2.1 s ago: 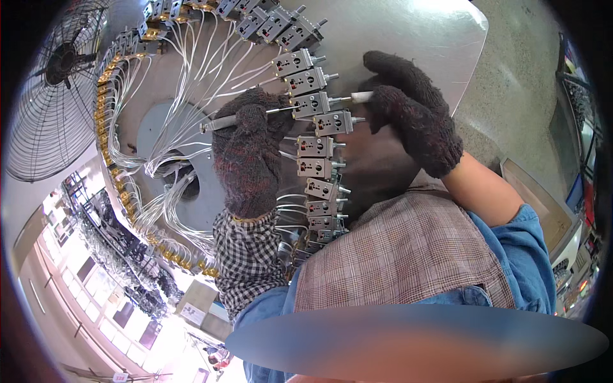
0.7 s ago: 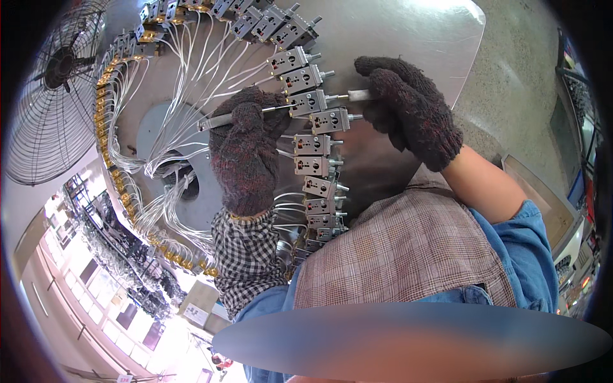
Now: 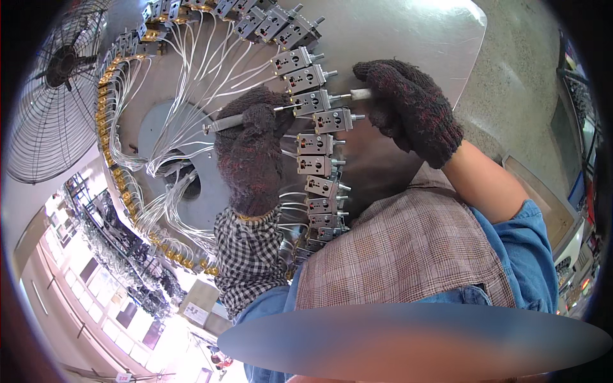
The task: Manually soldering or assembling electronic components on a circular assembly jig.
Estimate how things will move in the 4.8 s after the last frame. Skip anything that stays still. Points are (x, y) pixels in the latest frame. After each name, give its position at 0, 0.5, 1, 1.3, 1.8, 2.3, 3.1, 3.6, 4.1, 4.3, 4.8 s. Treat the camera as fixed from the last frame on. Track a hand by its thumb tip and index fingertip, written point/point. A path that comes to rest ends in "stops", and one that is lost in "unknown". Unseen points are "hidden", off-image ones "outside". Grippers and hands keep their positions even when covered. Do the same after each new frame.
silver metal screwdriver: (242, 119) (241, 119) (241, 121) (243, 120) (241, 120) (243, 119) (241, 120) (254, 142) (256, 137) (259, 133) (262, 133)
white-handled screwdriver: (361, 94) (359, 95) (361, 94) (362, 95) (360, 94) (362, 94) (360, 95) (400, 110) (378, 120) (379, 118) (384, 117)
left hand: (255, 110)/(257, 91) (247, 111)/(257, 93) (246, 114)/(255, 93) (253, 113)/(254, 92) (246, 112)/(251, 93) (250, 111)/(254, 92) (244, 112)/(251, 94) (254, 133)/(263, 117) (263, 128)/(275, 116) (258, 128)/(272, 114) (265, 126)/(287, 112)
right hand: (376, 70)/(371, 91) (381, 82)/(364, 68) (382, 81)/(367, 60) (375, 72)/(368, 89) (380, 70)/(362, 71) (379, 68)/(364, 73) (379, 83)/(364, 72) (416, 100)/(404, 78) (400, 116)/(390, 83) (402, 118)/(391, 87) (407, 113)/(395, 81)

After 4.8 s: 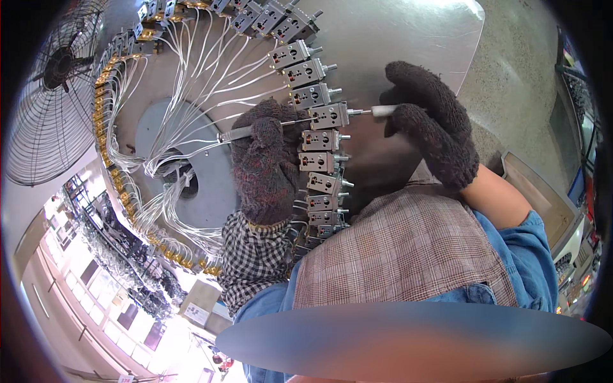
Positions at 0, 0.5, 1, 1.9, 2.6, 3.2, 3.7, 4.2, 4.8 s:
silver metal screwdriver: (259, 129) (261, 128) (266, 131) (261, 129) (262, 129) (263, 129) (250, 146) (248, 149) (248, 143)
white-handled screwdriver: (382, 111) (382, 112) (382, 113) (382, 115) (382, 112) (383, 112) (380, 132) (363, 139) (369, 137)
left hand: (262, 122)/(283, 108) (264, 118)/(286, 107) (273, 124)/(283, 111) (265, 121)/(282, 107) (271, 123)/(278, 103) (270, 122)/(280, 106) (254, 144)/(256, 126) (271, 147)/(265, 129) (252, 141)/(256, 120)
right hand: (405, 107)/(392, 76) (401, 107)/(386, 84) (398, 116)/(385, 89) (407, 107)/(391, 82) (411, 97)/(395, 75) (403, 99)/(388, 81) (399, 130)/(393, 102) (378, 137)/(376, 107) (388, 142)/(383, 107)

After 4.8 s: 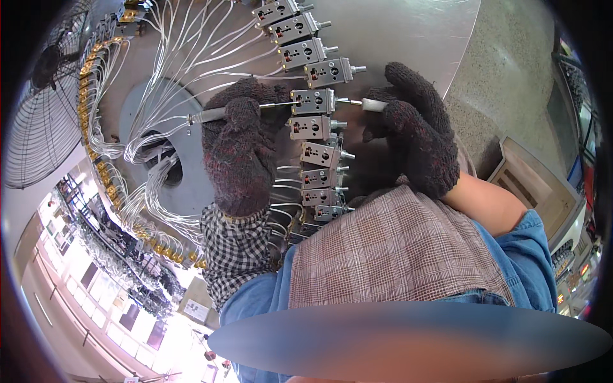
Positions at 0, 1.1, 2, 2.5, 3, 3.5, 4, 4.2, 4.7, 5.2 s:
silver metal screwdriver: (235, 112) (238, 108) (238, 141) (242, 132) (238, 133) (241, 130) (242, 129) stops
white-handled screwdriver: (374, 105) (367, 106) (372, 126) stops
left hand: (238, 110)/(244, 87) (243, 103)/(246, 84) (234, 139)/(241, 116) (245, 128)/(252, 106) (242, 126)/(251, 106) (244, 124)/(254, 104) (242, 122)/(255, 101) (245, 120)/(255, 99) (248, 122)/(262, 100) (250, 124)/(262, 102)
right hand: (396, 109)/(388, 74) (386, 116)/(376, 87) (391, 125)/(385, 93) (393, 131)/(392, 92) (394, 128)/(385, 100) (393, 132)/(388, 95) (395, 125)/(385, 94) (391, 125)/(383, 97) (395, 124)/(384, 98) (391, 132)/(381, 106)

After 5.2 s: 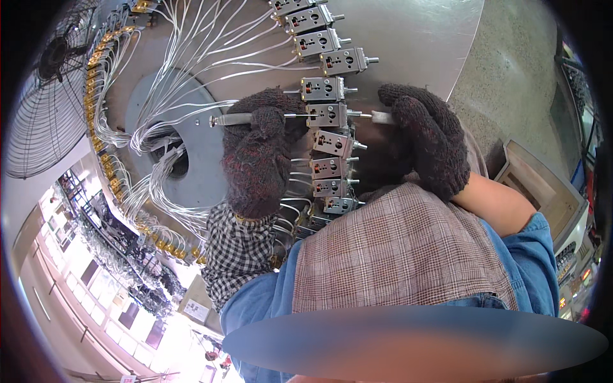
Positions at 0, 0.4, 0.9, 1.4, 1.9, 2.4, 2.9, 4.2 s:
silver metal screwdriver: (258, 118) (255, 117) (258, 117) (255, 114) (179, 226) (166, 184) (129, 129) outside
white-handled screwdriver: (382, 118) (381, 117) (383, 117) (383, 115) (312, 148) (302, 116) outside outside
left hand: (262, 114)/(274, 94) (258, 112)/(270, 92) (264, 114)/(271, 93) (259, 111)/(265, 92) (184, 198)/(176, 190) (173, 161)/(164, 157) (127, 98)/(137, 99) outside
right hand: (400, 127)/(391, 101) (404, 116)/(392, 88) (401, 123)/(393, 93) (404, 116)/(396, 86) (347, 161)/(320, 125) (336, 113)/(301, 107) outside outside

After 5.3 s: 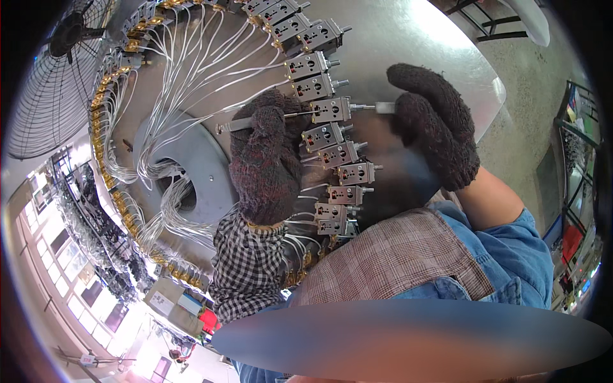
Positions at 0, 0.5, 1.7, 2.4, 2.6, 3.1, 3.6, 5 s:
silver metal screwdriver: (261, 121) (261, 119) (260, 121) (258, 121) (259, 121) (259, 122) (254, 125) (247, 161)
white-handled screwdriver: (385, 107) (385, 107) (384, 107) (379, 106) (380, 106) (379, 107) (377, 106) (368, 123)
left hand: (266, 114)/(278, 95) (265, 110)/(273, 94) (272, 112)/(289, 93) (266, 113)/(278, 96) (267, 115)/(275, 97) (267, 115)/(275, 96) (257, 116)/(265, 99) (246, 166)/(249, 139)
right hand: (405, 103)/(396, 74) (405, 103)/(397, 72) (404, 103)/(393, 80) (401, 87)/(386, 76) (410, 93)/(392, 70) (398, 96)/(385, 79) (401, 88)/(386, 70) (389, 112)/(378, 83)

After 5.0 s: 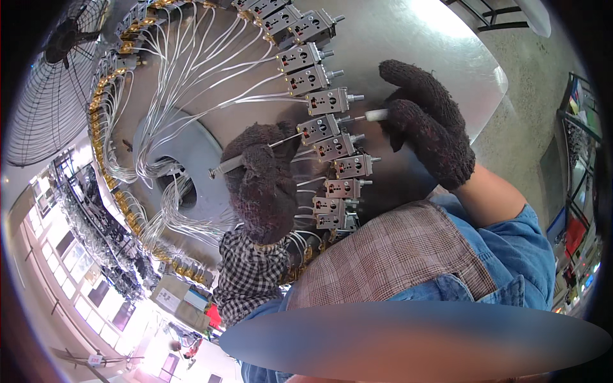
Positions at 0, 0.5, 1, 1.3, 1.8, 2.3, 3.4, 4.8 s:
silver metal screwdriver: (251, 156) (252, 156) (254, 153) (255, 152) (252, 153) (253, 151) (251, 153) (263, 170)
white-handled screwdriver: (376, 115) (370, 114) (369, 113) (369, 114) (368, 113) (368, 115) (366, 114) (382, 133)
left hand: (250, 161)/(252, 133) (253, 157)/(255, 132) (257, 151)/(256, 129) (264, 157)/(253, 131) (258, 155)/(254, 127) (256, 155)/(254, 130) (250, 155)/(254, 133) (263, 176)/(271, 149)
right hand: (399, 103)/(386, 73) (395, 110)/(375, 80) (390, 98)/(373, 77) (385, 100)/(369, 89) (389, 98)/(369, 83) (387, 100)/(369, 83) (386, 99)/(368, 77) (400, 129)/(385, 97)

